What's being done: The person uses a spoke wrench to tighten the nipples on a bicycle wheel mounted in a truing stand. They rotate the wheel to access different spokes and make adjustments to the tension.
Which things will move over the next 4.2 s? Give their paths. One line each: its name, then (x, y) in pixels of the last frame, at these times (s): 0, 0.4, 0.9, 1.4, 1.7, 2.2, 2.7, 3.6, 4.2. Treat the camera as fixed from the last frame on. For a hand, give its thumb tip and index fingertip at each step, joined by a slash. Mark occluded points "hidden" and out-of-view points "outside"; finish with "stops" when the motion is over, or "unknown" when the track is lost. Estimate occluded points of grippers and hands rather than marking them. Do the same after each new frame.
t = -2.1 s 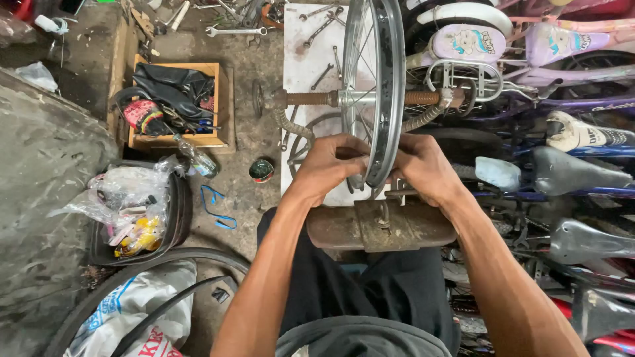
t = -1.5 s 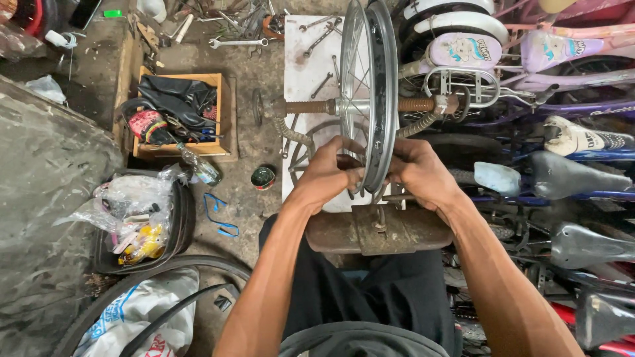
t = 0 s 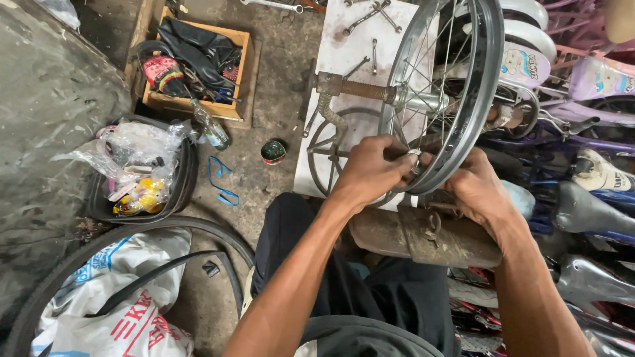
round metal spoke wrench: (414, 158) (415, 166) (409, 170) (411, 167) (408, 169) (407, 170) (408, 166) hidden hidden
left hand: (410, 162)/(411, 158) (408, 162)/(411, 162) (400, 167)/(404, 159) (407, 164)/(408, 159) (413, 161)/(409, 159) (415, 160)/(400, 160) (419, 168)/(408, 153) (403, 168)/(403, 164) (411, 179)/(405, 157)
right hand: (427, 161)/(420, 158) (431, 162)/(425, 160) (421, 168)/(419, 173) (419, 165)/(416, 164) (419, 168)/(413, 161) (413, 172)/(408, 165) (434, 161)/(425, 158) (440, 151)/(427, 153) (431, 161)/(425, 169)

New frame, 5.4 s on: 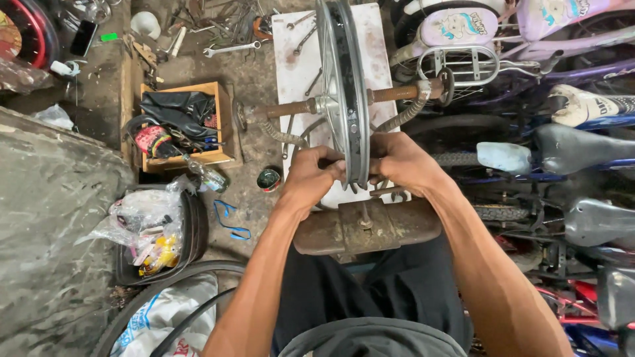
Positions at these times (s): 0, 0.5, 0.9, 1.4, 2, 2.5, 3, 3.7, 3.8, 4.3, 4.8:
silver spoked bicycle wheel: (343, 100) (353, 102) (360, 100) (357, 100) (368, 99) (359, 101) (358, 100) (361, 97) (360, 98) (365, 97) (365, 97)
round metal spoke wrench: hidden (354, 165) (355, 171) (358, 164) (349, 160) (360, 164) (358, 158) (363, 153) (360, 156) (355, 154) (359, 150)
left hand: (345, 164)/(344, 161) (353, 167)/(351, 163) (351, 170)/(356, 162) (355, 171)/(365, 160) (337, 163)/(350, 146) (355, 170)/(357, 165) (358, 165)/(353, 154) (350, 180)/(350, 156) (350, 179)/(347, 153) (346, 176)/(347, 157) (341, 171)/(347, 144)
right hand: (356, 167)/(352, 157) (362, 167)/(359, 158) (363, 167)/(364, 164) (377, 151)/(373, 159) (389, 164)/(382, 151) (371, 153)/(376, 157) (372, 135)/(383, 154) (390, 157)/(378, 147) (397, 167)/(380, 153) (391, 160)/(384, 158) (388, 155)/(386, 154)

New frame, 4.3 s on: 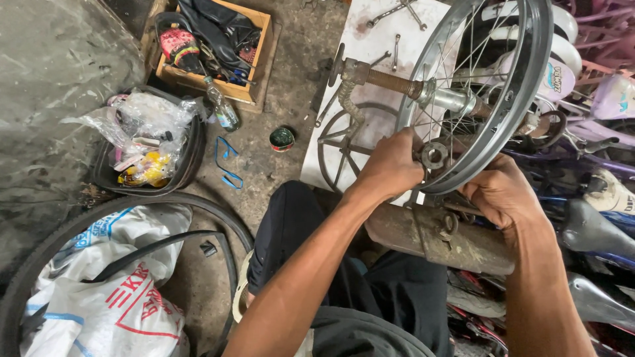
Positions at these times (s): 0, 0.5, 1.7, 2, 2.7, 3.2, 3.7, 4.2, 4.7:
left hand: (415, 173)/(420, 154) (408, 166)/(422, 141) (429, 169)/(424, 165) (428, 165)/(423, 161) (430, 162)/(424, 161) (450, 161)/(420, 163) (447, 154)/(426, 153) (436, 167)/(436, 161) (424, 178)/(435, 161)
right hand: (463, 174)/(456, 170) (464, 169)/(462, 167) (447, 165)/(449, 159) (449, 177)/(462, 188) (434, 168)/(443, 178) (442, 163)/(451, 175) (465, 176)/(461, 168) (471, 147)/(468, 167) (454, 155)/(465, 177)

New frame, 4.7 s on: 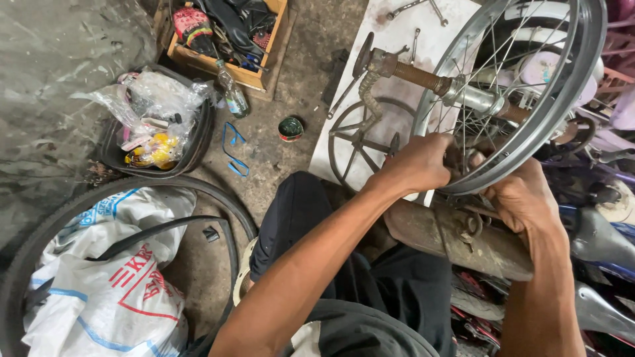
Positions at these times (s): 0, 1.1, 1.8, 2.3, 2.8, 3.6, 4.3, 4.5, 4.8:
left hand: (440, 178)/(452, 160) (436, 172)/(440, 172) (450, 170)/(450, 161) (448, 169)/(446, 160) (460, 172)/(450, 171) (449, 157)/(440, 166) (445, 161)/(454, 158) (435, 167)/(445, 159) (452, 166)/(460, 163)
right hand: (475, 155)/(483, 179) (473, 162)/(475, 168) (468, 162)/(467, 164) (476, 168)/(469, 167) (471, 162)/(467, 173) (480, 189)/(467, 163) (459, 178)/(455, 162) (483, 167)/(478, 174) (467, 167)/(473, 160)

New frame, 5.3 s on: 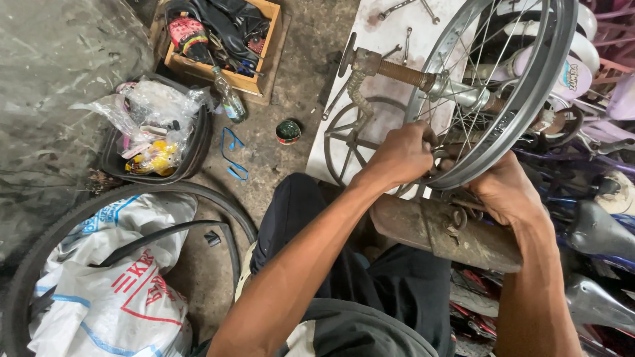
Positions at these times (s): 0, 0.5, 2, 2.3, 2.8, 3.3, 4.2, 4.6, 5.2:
round metal spoke wrench: (437, 155) (436, 159) (445, 157) (443, 156) (438, 160) (442, 158) (428, 158) (423, 153) (434, 162)
left hand: (423, 157)/(432, 146) (421, 159)/(419, 136) (454, 147)/(435, 168) (462, 151)/(419, 164) (457, 149)/(421, 164) (445, 176)/(437, 165) (432, 168)/(439, 150) (434, 167)/(437, 157) (437, 155)/(439, 152)
right hand: (447, 166)/(444, 157) (444, 166)/(446, 154) (454, 167)/(460, 174) (461, 162)/(453, 157) (472, 164)/(460, 155) (464, 151)/(467, 170) (454, 166)/(451, 158) (454, 168)/(451, 160) (445, 166)/(445, 164)

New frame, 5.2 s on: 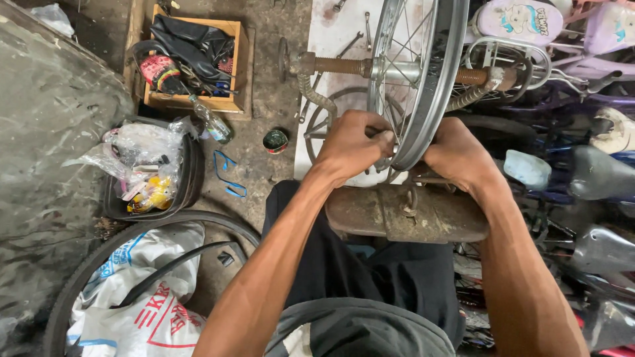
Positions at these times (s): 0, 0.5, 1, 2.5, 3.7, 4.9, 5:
left hand: (388, 137)/(392, 133) (389, 132)/(389, 127) (400, 130)/(399, 138) (380, 158)/(385, 134) (389, 137)/(390, 137) (378, 151)/(383, 141) (379, 150)/(384, 141)
right hand: (401, 146)/(403, 144) (401, 142)/(406, 147) (405, 139)/(406, 141) (415, 131)/(421, 142) (415, 139)/(416, 130) (408, 145)/(411, 135) (409, 140)/(412, 139)

